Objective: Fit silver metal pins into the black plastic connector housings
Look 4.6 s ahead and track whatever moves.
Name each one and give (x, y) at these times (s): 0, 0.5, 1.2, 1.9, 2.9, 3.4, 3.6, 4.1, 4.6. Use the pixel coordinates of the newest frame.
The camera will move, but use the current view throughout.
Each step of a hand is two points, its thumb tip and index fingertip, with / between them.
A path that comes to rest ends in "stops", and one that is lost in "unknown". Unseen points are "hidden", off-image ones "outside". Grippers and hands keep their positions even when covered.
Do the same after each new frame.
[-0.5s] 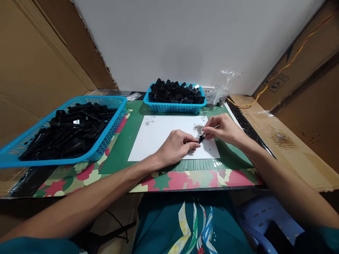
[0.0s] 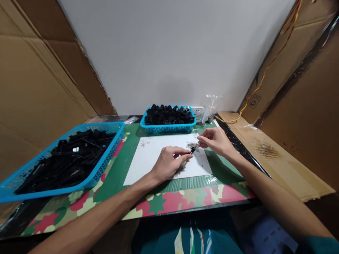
black plastic connector housing: (193, 150) (157, 109) hidden hidden hidden hidden hidden hidden hidden
black plastic connector housing: hidden hidden hidden hidden hidden (92, 122) (152, 137) (176, 150) (174, 152)
left hand: (192, 155)/(192, 153) (163, 109)/(162, 108) (157, 100)/(161, 102) (97, 163)/(106, 157) (98, 158)/(105, 145) (104, 123)/(102, 130) (157, 128)/(158, 137) (187, 150)/(186, 155) (186, 149)/(182, 157)
right hand: (195, 136)/(200, 140) (199, 131)/(203, 138) (206, 125)/(206, 135) (196, 146)/(202, 153) (199, 158)/(198, 159) (193, 152)/(196, 153) (191, 146)/(194, 148) (186, 148)/(188, 150) (183, 150)/(185, 152)

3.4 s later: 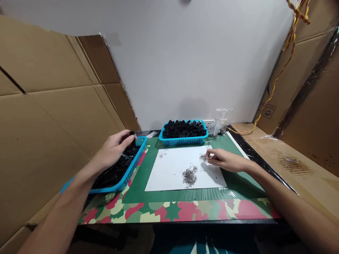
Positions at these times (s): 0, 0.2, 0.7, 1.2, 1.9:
black plastic connector housing: (130, 135) (170, 147) (191, 159) (188, 161) (196, 154)
left hand: (137, 136)/(135, 141) (174, 139)/(175, 147) (200, 159)/(200, 164) (199, 158)/(196, 166) (200, 160)/(200, 147)
right hand: (206, 161)/(210, 163) (204, 155)/(207, 157) (199, 157)/(202, 159) (196, 159)/(199, 161) (204, 152)/(207, 155)

